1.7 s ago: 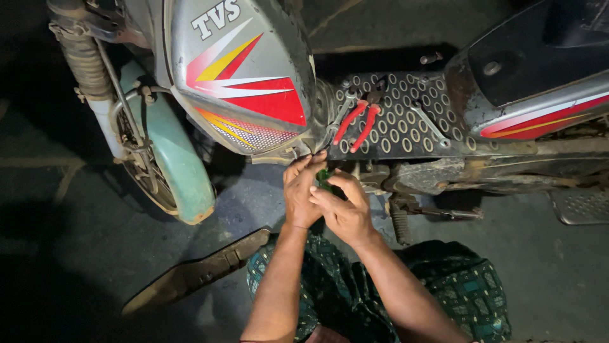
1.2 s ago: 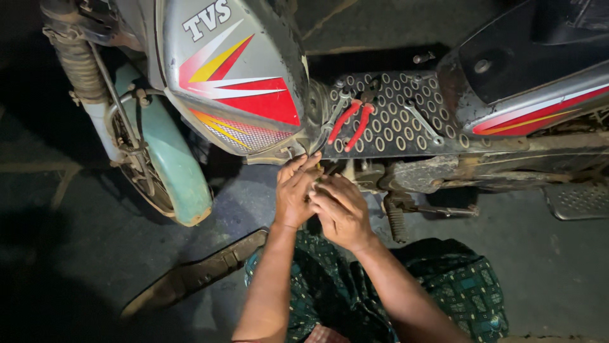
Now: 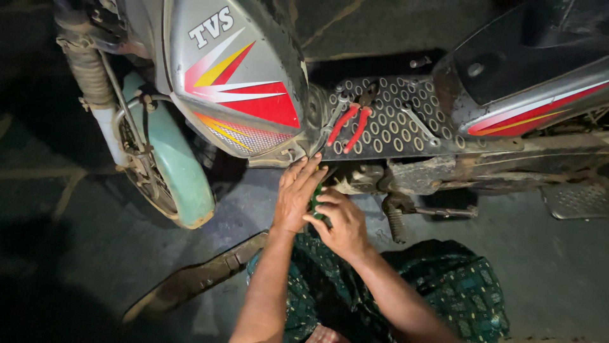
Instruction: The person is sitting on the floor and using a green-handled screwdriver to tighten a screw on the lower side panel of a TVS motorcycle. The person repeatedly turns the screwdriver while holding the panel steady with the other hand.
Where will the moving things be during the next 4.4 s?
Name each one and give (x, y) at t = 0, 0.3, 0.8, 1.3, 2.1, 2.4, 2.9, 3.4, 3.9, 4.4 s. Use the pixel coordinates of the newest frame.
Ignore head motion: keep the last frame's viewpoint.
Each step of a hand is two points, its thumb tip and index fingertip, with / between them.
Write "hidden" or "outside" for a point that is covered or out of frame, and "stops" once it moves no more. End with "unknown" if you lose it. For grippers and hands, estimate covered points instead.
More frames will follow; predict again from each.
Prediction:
green-handled screwdriver: (319, 193) (320, 177) (313, 182) (311, 194) (320, 181) stops
right hand: (306, 216)/(320, 206) (315, 196)/(321, 184) (312, 196)/(310, 180) (296, 201)/(309, 186) (316, 204)/(315, 190) (310, 206)/(321, 194) (324, 206)/(314, 194) (318, 212)/(321, 204) (325, 214)/(317, 210) (327, 210)/(317, 203)

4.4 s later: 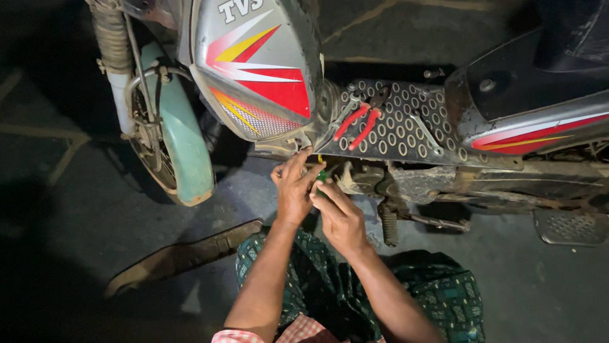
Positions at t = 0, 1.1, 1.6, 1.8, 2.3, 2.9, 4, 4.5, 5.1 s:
green-handled screwdriver: (321, 176) (321, 178) (322, 172) (321, 172) (325, 184) (328, 186) (332, 196) (340, 171) (360, 220)
left hand: (320, 183)/(322, 164) (311, 176)/(324, 170) (317, 163)/(321, 161) (317, 175)/(314, 159) (321, 190)/(329, 161) (321, 193)/(329, 172) (334, 173)/(339, 172) (335, 160)/(339, 166) (362, 192)/(371, 188)
right hand: (323, 203)/(314, 195) (313, 202)/(328, 191) (325, 201)/(312, 186) (320, 195)/(316, 186) (305, 203)/(330, 193) (326, 210)/(331, 191) (338, 201)/(333, 196) (347, 173)/(342, 174) (358, 230)/(360, 221)

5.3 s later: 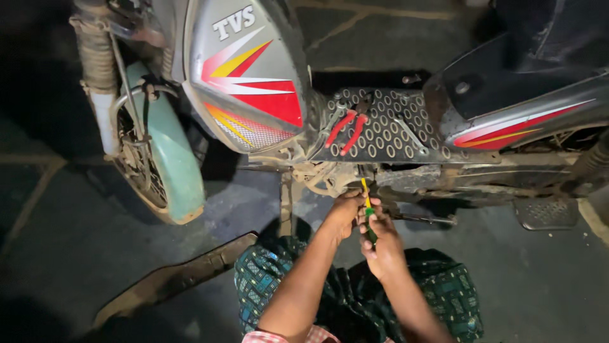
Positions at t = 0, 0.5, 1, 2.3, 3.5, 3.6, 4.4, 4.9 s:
green-handled screwdriver: (368, 209) (370, 215) (372, 217) (398, 209) (404, 195) (405, 195) (401, 199) (396, 198)
left hand: (363, 195)/(370, 192) (365, 200)/(370, 194) (371, 198)/(371, 196) (383, 208)/(393, 190) (395, 200)/(404, 177) (396, 200)/(403, 178) (390, 194)/(392, 185) (393, 200)/(399, 174)
right hand: (373, 217)/(370, 210) (376, 223)/(372, 216) (375, 230)/(372, 221) (387, 201)/(403, 215) (399, 201)/(412, 189) (401, 204)/(413, 189) (388, 199)/(408, 191) (398, 209)/(405, 203)

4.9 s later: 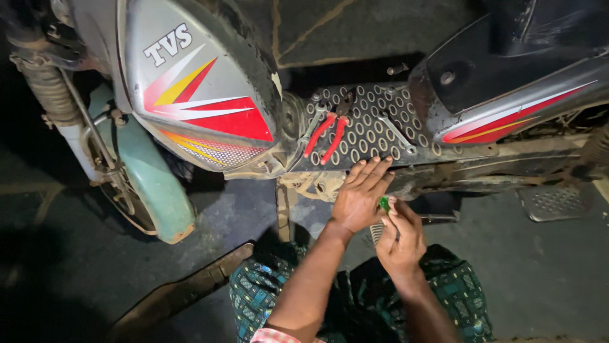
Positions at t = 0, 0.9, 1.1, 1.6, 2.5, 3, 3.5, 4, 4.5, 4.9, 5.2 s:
green-handled screwdriver: (384, 204) (387, 198) (387, 199) (383, 194) (390, 189) (390, 192) (386, 191) (387, 197) (387, 213) (393, 209) (390, 209)
left hand: (386, 202)/(390, 175) (385, 200)/(386, 188) (386, 199)/(387, 180) (377, 199)/(385, 174) (379, 200)/(390, 164) (384, 195)/(392, 162) (379, 197)/(390, 166) (379, 201)/(390, 179) (375, 217)/(390, 190) (388, 220)/(391, 197) (382, 208)/(395, 178)
right hand: (388, 216)/(394, 209) (387, 212)/(384, 201) (386, 213)/(383, 202) (373, 197)/(390, 185) (394, 192)/(398, 179) (389, 192)/(391, 181) (374, 195)/(393, 183) (379, 205)/(401, 199) (379, 227)/(385, 222) (395, 224)/(401, 208) (397, 225)/(402, 216)

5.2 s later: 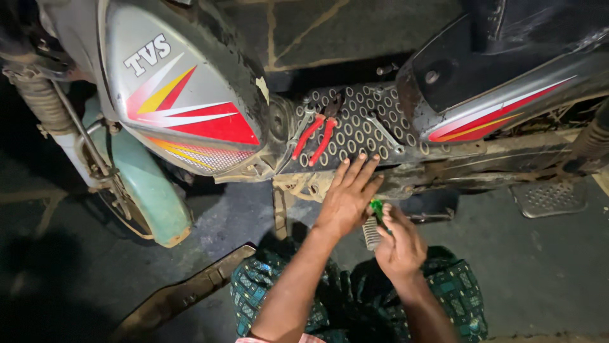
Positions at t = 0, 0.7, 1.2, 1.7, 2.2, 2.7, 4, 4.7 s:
green-handled screwdriver: (377, 208) (402, 190) (408, 192) (414, 196) (416, 187) (409, 193) (405, 200) (404, 206)
left hand: (370, 207)/(382, 176) (382, 196)/(392, 168) (396, 188)/(401, 171) (396, 200)/(407, 177) (403, 194)/(411, 174) (397, 192)/(403, 173) (395, 190)/(401, 178) (395, 196)/(395, 191)
right hand: (383, 223)/(388, 214) (413, 204)/(417, 198) (416, 207)/(422, 201) (401, 199)/(424, 200) (420, 206)/(427, 190) (400, 197)/(419, 196) (407, 211)/(427, 210) (401, 216)/(422, 222)

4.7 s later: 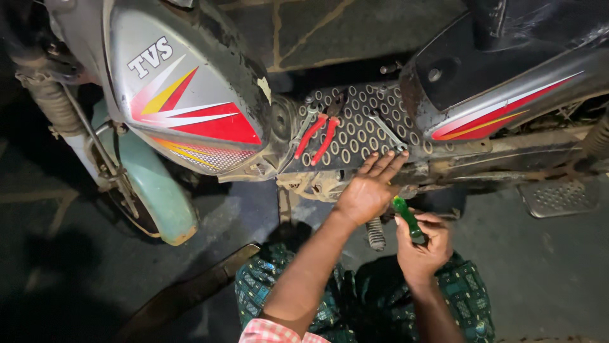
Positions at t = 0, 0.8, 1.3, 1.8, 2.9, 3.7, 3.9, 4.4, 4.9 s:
left hand: (392, 196)/(392, 192) (393, 195)/(391, 192) (392, 195)/(394, 190) (388, 202)/(396, 194) (389, 210)/(402, 193) (394, 218)/(409, 195) (391, 213)/(408, 191) stops
right hand: (398, 217)/(419, 223) (404, 223)/(417, 216) (402, 230)/(410, 216) (401, 226)/(418, 223) (410, 231)/(419, 222) (415, 216)/(420, 227) (408, 224)/(419, 210) (412, 219)/(425, 213) (421, 207)/(424, 227)

